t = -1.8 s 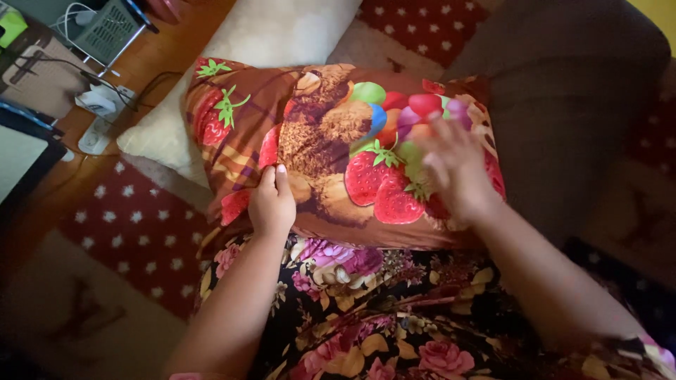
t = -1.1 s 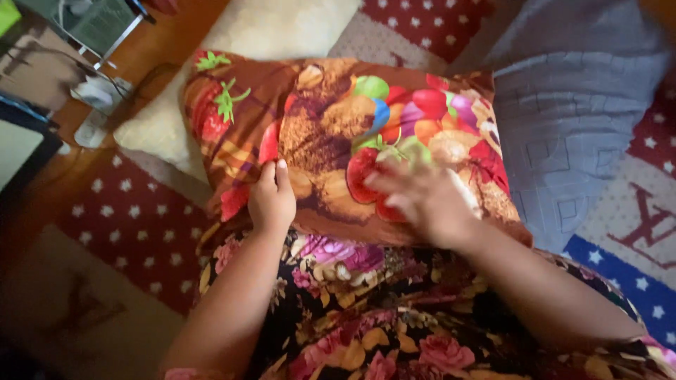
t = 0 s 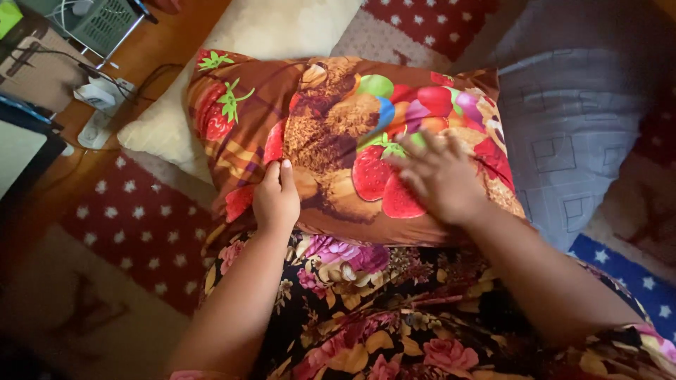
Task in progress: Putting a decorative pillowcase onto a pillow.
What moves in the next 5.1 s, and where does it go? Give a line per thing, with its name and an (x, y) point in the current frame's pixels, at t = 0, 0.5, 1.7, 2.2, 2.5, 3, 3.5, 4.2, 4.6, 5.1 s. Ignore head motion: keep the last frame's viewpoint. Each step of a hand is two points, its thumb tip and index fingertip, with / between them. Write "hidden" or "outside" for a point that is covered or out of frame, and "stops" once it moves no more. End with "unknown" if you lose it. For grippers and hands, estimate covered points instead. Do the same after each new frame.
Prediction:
left hand: (288, 162)/(289, 170) (285, 159)/(285, 167) (288, 161)/(286, 168) (277, 173)/(270, 170) (287, 167)/(276, 163) (312, 162)/(300, 140) (211, 151)/(194, 149) (290, 135)/(276, 91) (186, 112)/(165, 90) (214, 113)/(202, 94)
right hand: (399, 182)/(384, 160) (386, 195)/(370, 169) (395, 187)/(378, 163) (452, 161)/(443, 135) (431, 168)/(420, 142) (373, 164)/(358, 143) (464, 124)/(463, 103) (315, 170)/(305, 154) (319, 173)/(304, 158) (304, 176)/(310, 160)

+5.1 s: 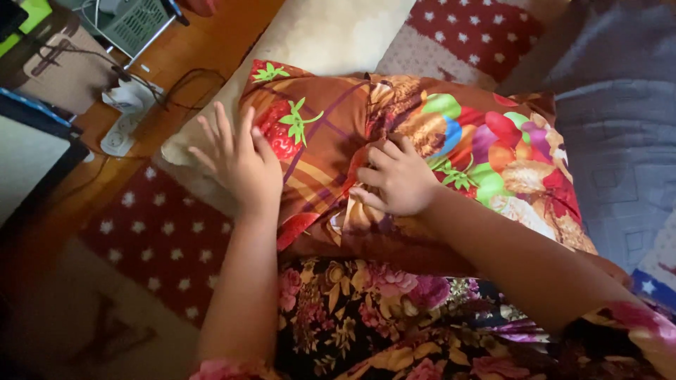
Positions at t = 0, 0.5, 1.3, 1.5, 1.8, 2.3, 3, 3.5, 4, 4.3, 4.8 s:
left hand: (269, 128)/(258, 108) (279, 137)/(267, 111) (339, 151)/(330, 116) (318, 136)/(307, 103) (313, 141)/(290, 112) (287, 135)/(256, 114) (336, 166)/(322, 130) (318, 179)/(302, 146) (266, 223)/(260, 219) (297, 217)/(294, 204) (183, 169)/(176, 150)
right hand: (355, 194)/(361, 178) (355, 189)/(362, 175) (356, 184)/(365, 170) (356, 185)/(364, 171) (356, 185)/(364, 170) (356, 185)/(365, 171) (356, 189)/(366, 174) (359, 187)/(365, 171) (520, 190)/(515, 175) (549, 243)/(539, 231) unknown

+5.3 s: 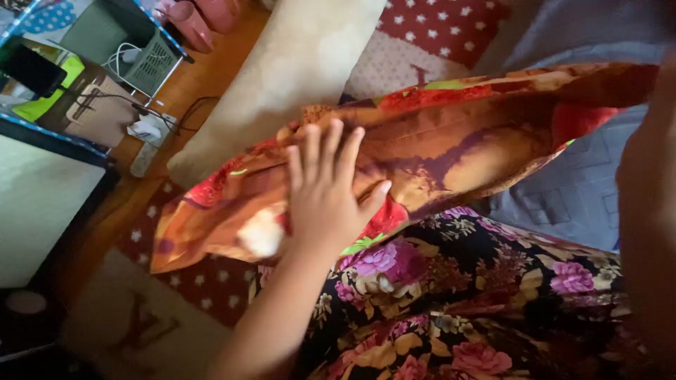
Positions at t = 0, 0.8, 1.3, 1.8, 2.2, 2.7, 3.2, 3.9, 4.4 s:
pillow in brown strawberry-print pillowcase: (401, 164) (391, 156) (387, 162) (374, 160) (381, 159) (383, 161) (383, 161) (383, 158) (373, 149)
left hand: (381, 179)/(349, 130) (401, 188)/(369, 139) (401, 189)/(369, 139) (396, 185)/(365, 138) (395, 187)/(365, 139) (394, 186)/(365, 140) (393, 185)/(363, 139) (392, 187)/(363, 141) (249, 189)/(212, 156)
right hand: (610, 112)/(643, 79) (492, 120)/(497, 94) (573, 82)/(568, 70) (520, 86)/(519, 70) (441, 173)/(440, 128) (550, 95)/(560, 66) (471, 130)/(480, 91) (428, 160)/(439, 113) (466, 137)/(479, 88)

